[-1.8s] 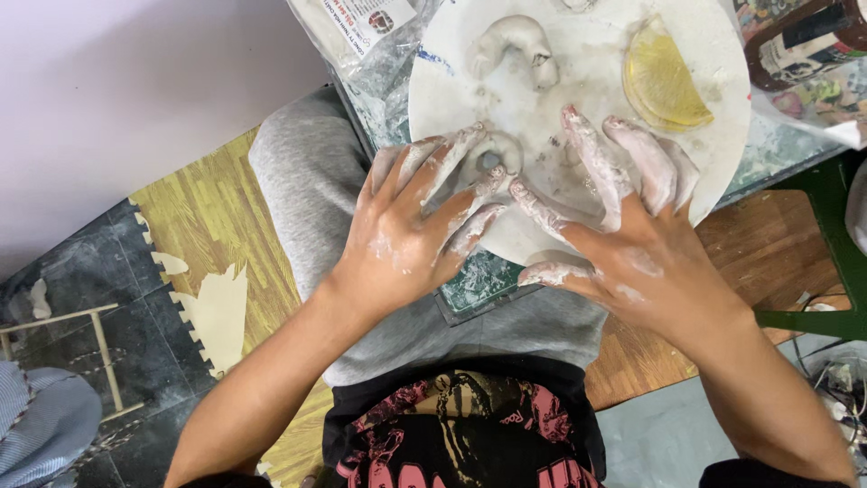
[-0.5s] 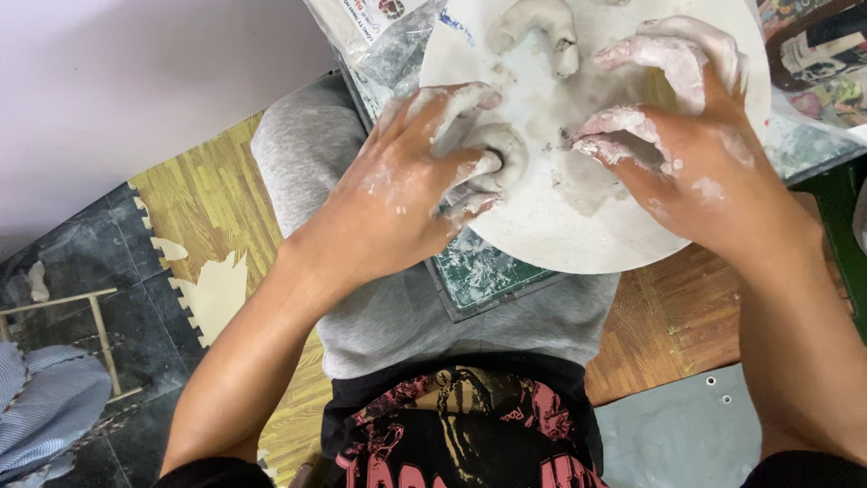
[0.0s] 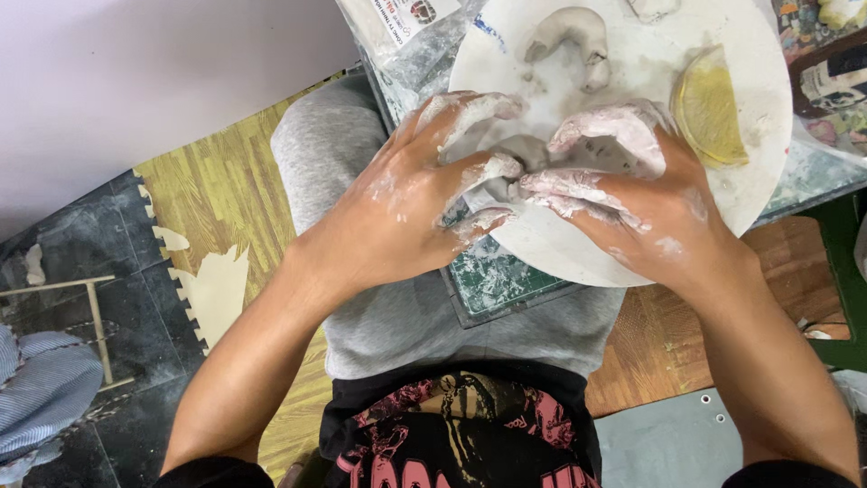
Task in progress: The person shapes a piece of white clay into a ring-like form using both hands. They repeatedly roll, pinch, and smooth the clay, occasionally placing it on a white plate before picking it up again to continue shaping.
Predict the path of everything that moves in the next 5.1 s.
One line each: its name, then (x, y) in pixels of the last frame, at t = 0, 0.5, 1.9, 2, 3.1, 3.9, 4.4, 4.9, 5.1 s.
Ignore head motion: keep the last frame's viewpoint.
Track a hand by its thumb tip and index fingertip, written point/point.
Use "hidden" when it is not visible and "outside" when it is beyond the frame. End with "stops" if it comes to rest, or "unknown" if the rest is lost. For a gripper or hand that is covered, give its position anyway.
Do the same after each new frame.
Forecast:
left hand: (491, 225)/(503, 159) (472, 210)/(498, 153) (500, 204)/(510, 159) (489, 218)/(499, 162) (487, 215)/(502, 167) (510, 210)/(502, 153) (517, 211)/(500, 141) (518, 210)/(516, 149) (515, 218)/(508, 133)
right hand: (555, 203)/(541, 167) (554, 242)/(542, 201) (537, 257)/(541, 193) (541, 257)/(549, 191) (542, 217)/(534, 176) (553, 211)/(538, 170) (568, 206)/(540, 179) (564, 219)/(542, 190) (569, 222)/(562, 186)

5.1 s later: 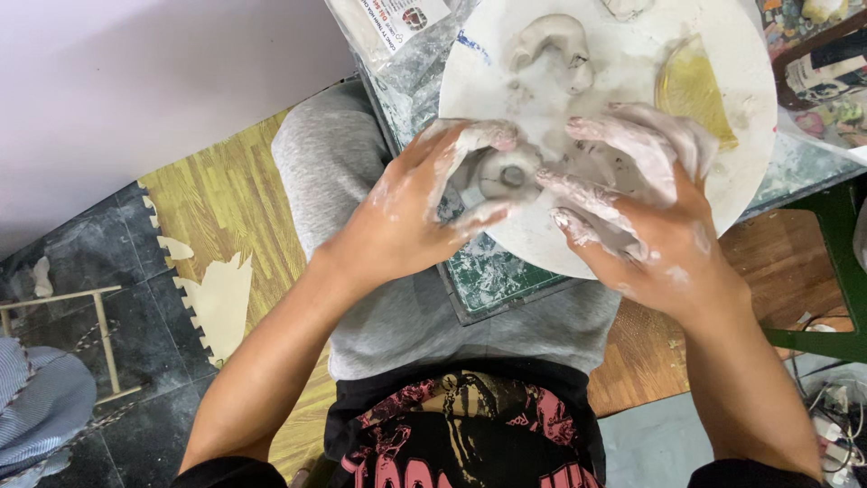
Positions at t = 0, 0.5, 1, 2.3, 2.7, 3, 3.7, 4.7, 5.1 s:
small white clay ring: (508, 175) (515, 174) (534, 109) stops
left hand: (508, 217)/(500, 135) (527, 224)/(527, 114) (514, 192)/(513, 80) (554, 247)/(564, 195) (566, 243)/(555, 192) (582, 243)/(568, 181) (543, 249)/(568, 181) (592, 224)/(581, 160) (561, 237)/(581, 172)
right hand: (561, 221)/(553, 186) (566, 232)/(556, 203) (616, 202)/(635, 122) (646, 237)/(650, 189) (620, 222)/(623, 159) (662, 103)/(641, 59) (628, 16)/outside (641, 209)/(661, 187) (633, 222)/(657, 176)

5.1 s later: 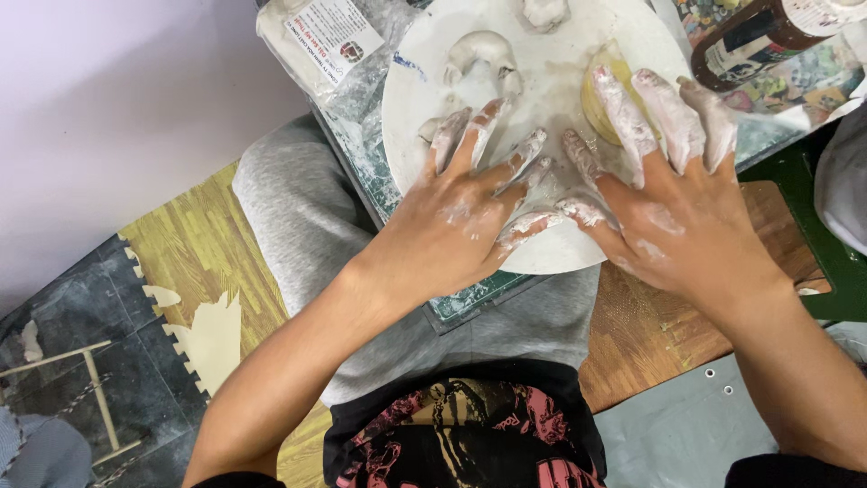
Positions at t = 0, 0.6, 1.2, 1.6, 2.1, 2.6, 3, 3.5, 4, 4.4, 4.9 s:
left hand: (516, 240)/(524, 177) (514, 246)/(518, 185) (535, 237)/(545, 161) (541, 219)/(573, 132) (534, 193)/(553, 140) (586, 191)/(561, 138) (578, 205)/(561, 157) (567, 183)/(564, 152) (541, 218)/(545, 163) (551, 216)/(535, 158) (539, 222)/(529, 162)
right hand: (582, 217)/(597, 170) (581, 243)/(592, 186) (599, 259)/(608, 195) (601, 242)/(612, 166) (602, 213)/(622, 120) (592, 224)/(608, 143) (615, 208)/(627, 123) (620, 226)/(629, 150) (605, 218)/(615, 156) (602, 223)/(614, 157) (602, 181)/(588, 141)

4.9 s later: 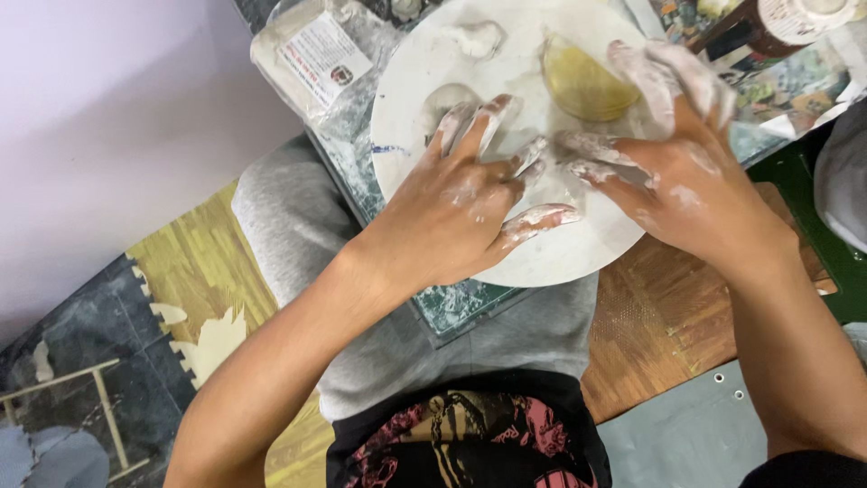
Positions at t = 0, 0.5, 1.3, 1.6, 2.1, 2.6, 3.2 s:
left hand: (528, 230)/(517, 171) (516, 200)/(477, 192) (489, 118)/(497, 99) (483, 148)/(498, 116) (484, 130)/(490, 122) (521, 170)/(529, 157) (508, 147)/(538, 138)
right hand: (590, 187)/(574, 149) (590, 166)/(582, 130) (573, 161)/(577, 133) (579, 161)/(581, 130) (597, 167)/(587, 126) (600, 158)/(623, 33) (592, 157)/(610, 45)

